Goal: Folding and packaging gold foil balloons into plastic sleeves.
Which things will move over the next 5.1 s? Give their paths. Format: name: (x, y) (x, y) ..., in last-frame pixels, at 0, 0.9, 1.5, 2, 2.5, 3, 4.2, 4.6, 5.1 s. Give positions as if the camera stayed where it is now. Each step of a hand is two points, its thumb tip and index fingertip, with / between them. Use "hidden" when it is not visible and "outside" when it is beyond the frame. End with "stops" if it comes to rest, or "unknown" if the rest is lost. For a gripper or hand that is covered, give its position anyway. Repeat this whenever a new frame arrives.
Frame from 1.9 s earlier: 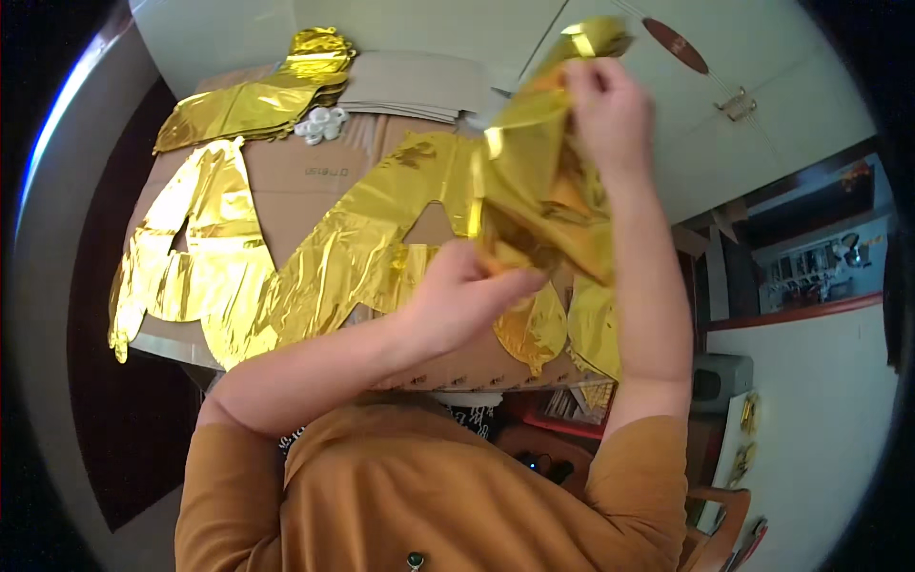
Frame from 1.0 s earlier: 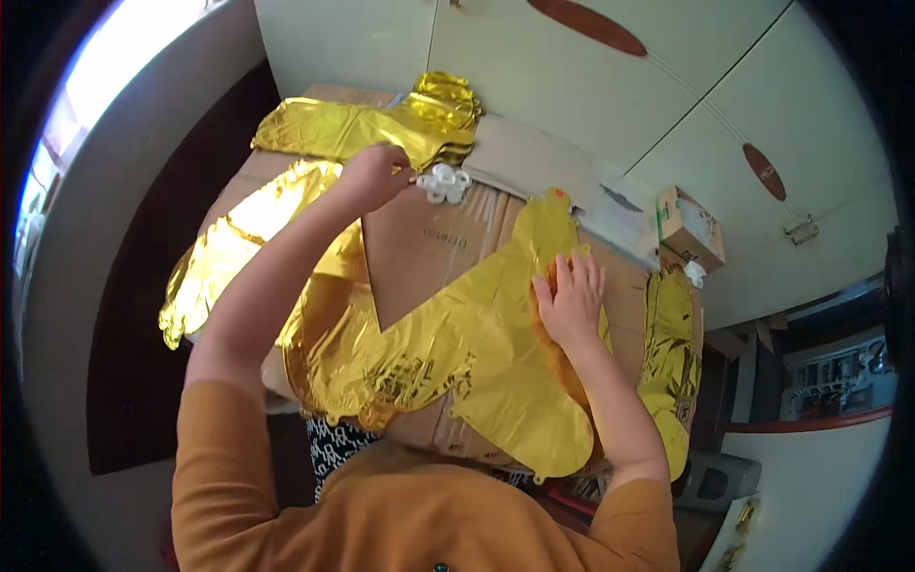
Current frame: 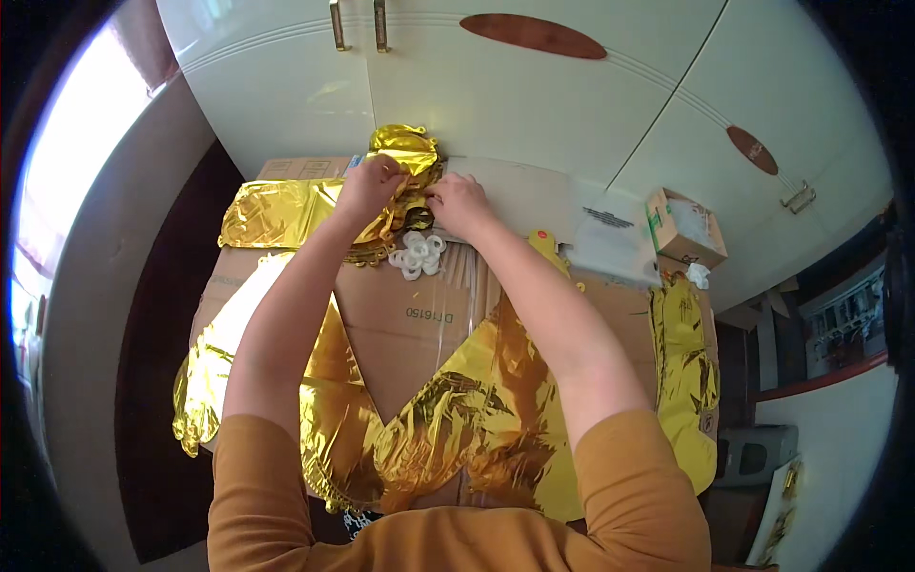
gold foil balloon: (307, 207) (313, 208) (306, 209) (204, 189) (215, 187) (627, 271) (539, 395) (541, 409) (541, 404)
left hand: (402, 173)/(390, 173) (422, 193)/(419, 187) (387, 156)/(376, 143) (107, 91)/(108, 96) (232, 82)/(253, 51) (523, 407)/(542, 283) (465, 378)/(470, 355) (496, 405)/(502, 380) (487, 416)/(508, 390)
right hand: (429, 202)/(427, 191) (433, 193)/(437, 181) (409, 200)/(409, 190) (400, 211)/(398, 201) (393, 140)/(418, 8) (783, 330)/(777, 281) (557, 493)/(554, 485) (550, 499)/(548, 489) (582, 519)/(578, 521)

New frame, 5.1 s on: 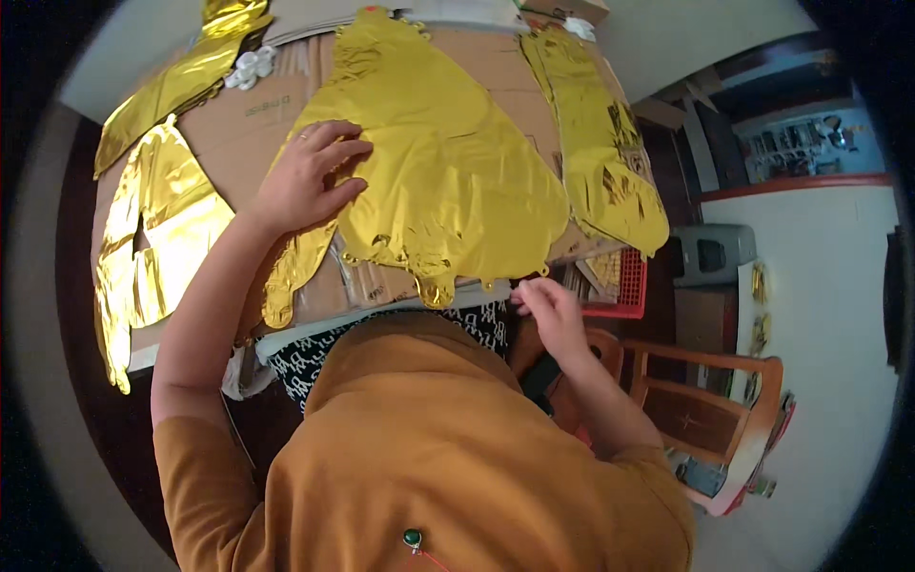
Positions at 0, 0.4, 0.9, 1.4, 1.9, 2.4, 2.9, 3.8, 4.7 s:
gold foil balloon: (422, 164) (428, 168) (423, 155) (420, 154) (416, 151) stops
left hand: (354, 182)/(365, 144) (356, 181)/(363, 145) (377, 198)/(380, 147) (379, 201)/(383, 147) stops
right hand: (519, 285)/(518, 294) (498, 258)/(488, 267) (518, 242)/(515, 252) (509, 249)/(511, 257) (513, 247)/(519, 268) (517, 244)/(519, 247) (442, 274)/(445, 258) (465, 218)/(459, 191) (475, 224)/(463, 193)

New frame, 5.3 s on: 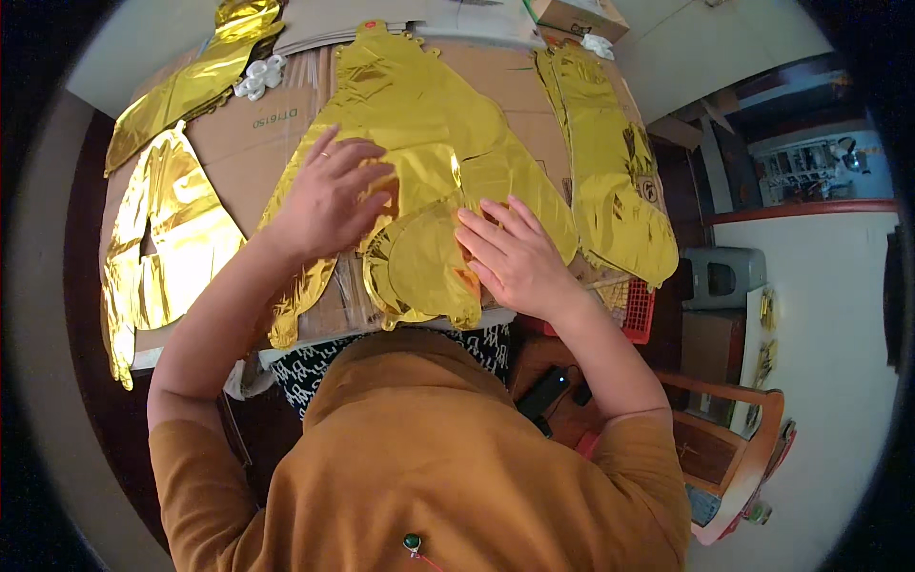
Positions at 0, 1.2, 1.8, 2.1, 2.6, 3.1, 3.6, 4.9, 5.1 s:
gold foil balloon: (419, 172) (409, 169) (415, 167) (414, 167) (411, 166) (406, 168) (398, 172) (412, 183) (407, 180)
left hand: (386, 208)/(398, 170) (433, 237)/(456, 214) (396, 176)/(404, 147) (397, 180)/(407, 150) (399, 179)/(405, 150) (426, 122)/(442, 100) (339, 126)/(335, 99) (373, 175)/(378, 128) (416, 200)/(410, 138)
right hand: (475, 264)/(463, 232) (500, 318)/(473, 299) (482, 121)/(502, 109) (460, 111)/(467, 101) (450, 139)/(439, 119) (450, 146)/(434, 121) (454, 154)/(439, 121) (454, 159)/(438, 128) (450, 159)/(433, 128)

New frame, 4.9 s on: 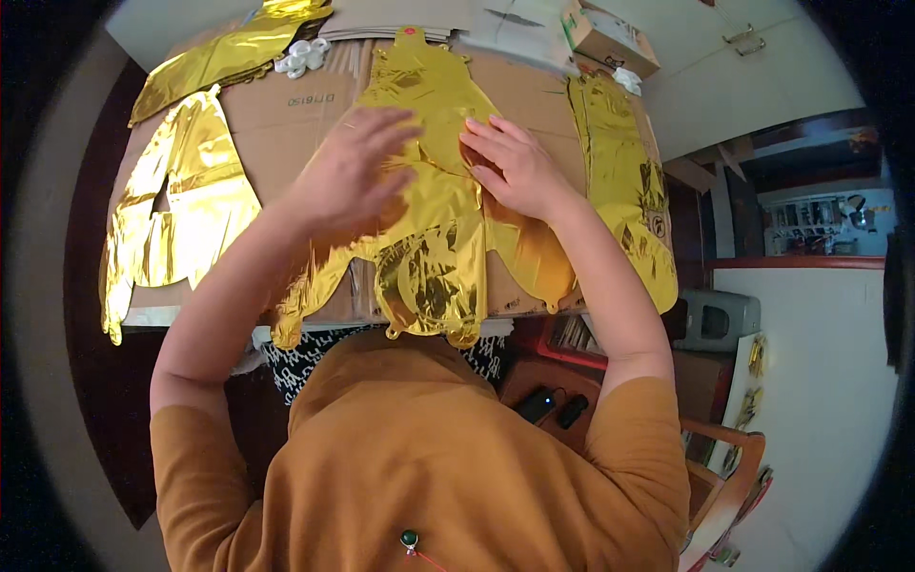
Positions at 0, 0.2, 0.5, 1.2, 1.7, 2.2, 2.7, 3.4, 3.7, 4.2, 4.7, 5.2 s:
gold foil balloon: (432, 186) (429, 182) (428, 180) (432, 179) (424, 182) (423, 182) (426, 180) (417, 182) stops
gold foil letter A balloon: (526, 250) (526, 250) (526, 250) (497, 198) (468, 187) (423, 198) (428, 196) (417, 201) (419, 193) (398, 200) (378, 204) (400, 193)
left hand: (397, 171)/(409, 126) (435, 202)/(439, 141) (433, 220)/(438, 148) (433, 227)/(437, 155) (431, 229)/(435, 153) (415, 204)/(427, 149) (411, 194)/(429, 141) (455, 138)/(468, 121) (454, 134)/(470, 100) (331, 175)/(307, 153) (292, 290)/(269, 294) (404, 253)/(413, 209)
right hand: (476, 168)/(465, 136) (472, 167)/(461, 135) (473, 168)/(464, 133) (550, 233)/(567, 227) (510, 220)/(526, 171) (489, 175)/(490, 143) (460, 198)/(458, 156) (464, 256)/(462, 196) (472, 311)/(465, 244) (457, 188)/(457, 155) (440, 205)/(434, 158) (451, 194)/(438, 158)

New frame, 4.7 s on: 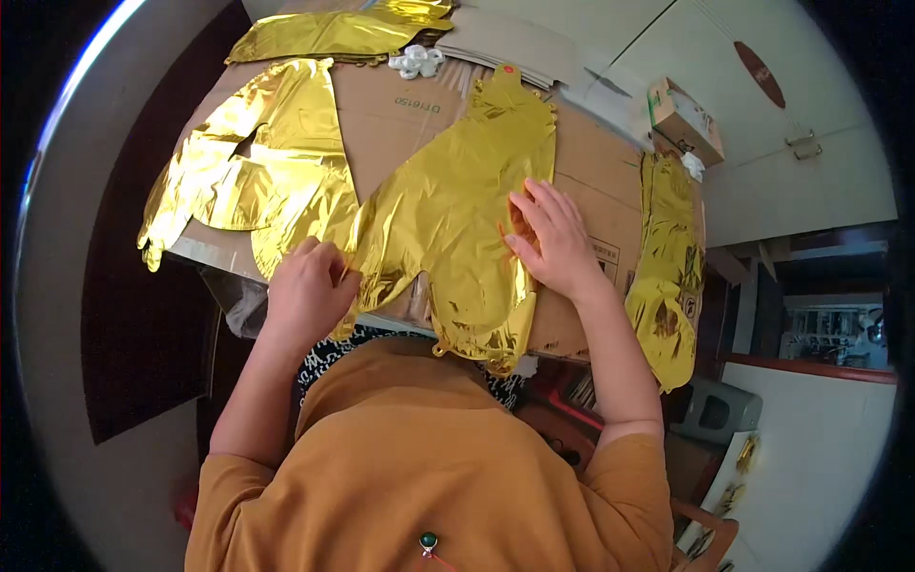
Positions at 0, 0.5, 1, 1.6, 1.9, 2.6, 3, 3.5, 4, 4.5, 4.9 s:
gold foil letter A balloon: (465, 222) (491, 218) (502, 221) (501, 227) (502, 222) (505, 220) (506, 221) (502, 231) (504, 229) (504, 227) (505, 221)
left hand: (355, 273)/(331, 270) (479, 272)/(496, 236) (454, 213)/(474, 180) (457, 197)/(474, 156) (458, 198)/(476, 155) (469, 170)/(477, 131) (470, 166)/(478, 129) (468, 230)/(492, 188) (475, 223)/(492, 174) stops
right hand: (511, 239)/(517, 195) (523, 232)/(521, 197) (493, 252)/(490, 222) (461, 296)/(455, 259) (453, 318)/(447, 278) (445, 309)/(446, 267) (454, 318)/(456, 278) (539, 267)/(541, 233) (532, 268)/(532, 231) (541, 229)/(543, 195) (510, 272)/(508, 229)

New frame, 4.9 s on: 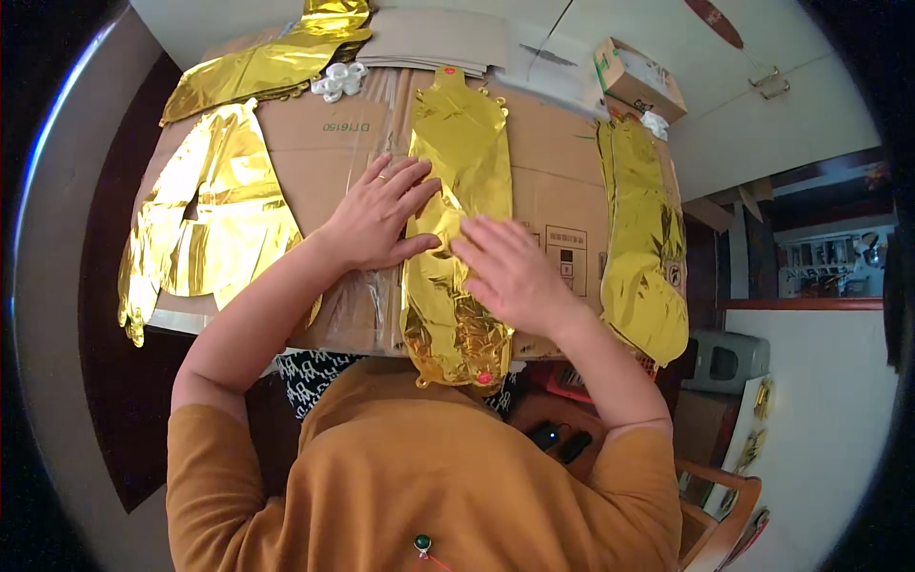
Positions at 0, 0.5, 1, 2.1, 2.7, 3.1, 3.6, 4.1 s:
gold foil balloon: (460, 217) (460, 217) (455, 219) (457, 297) (457, 297) (454, 299) (455, 298) (452, 312)
gold foil letter A balloon: (457, 229) (457, 225) (454, 226) (456, 311) (456, 311) (453, 316) (453, 314) (451, 325)
grey cardboard backing card: (437, 39) (437, 39) (429, 41) (465, 207) (464, 208) (464, 208) (462, 204) (462, 221)
left hand: (433, 237)/(434, 179) (424, 218)/(433, 172) (432, 251)/(435, 203) (415, 247)/(426, 227) (421, 234)/(438, 216) (438, 234)/(458, 217) (433, 230)/(467, 218) (433, 247)/(473, 237)
right hand: (472, 281)/(460, 238) (470, 283)/(461, 244) (495, 53)/(511, 62) (525, 241)/(541, 251) (534, 258)/(553, 255) (508, 350)/(500, 328) (499, 345)/(489, 330) (492, 350)/(488, 338)

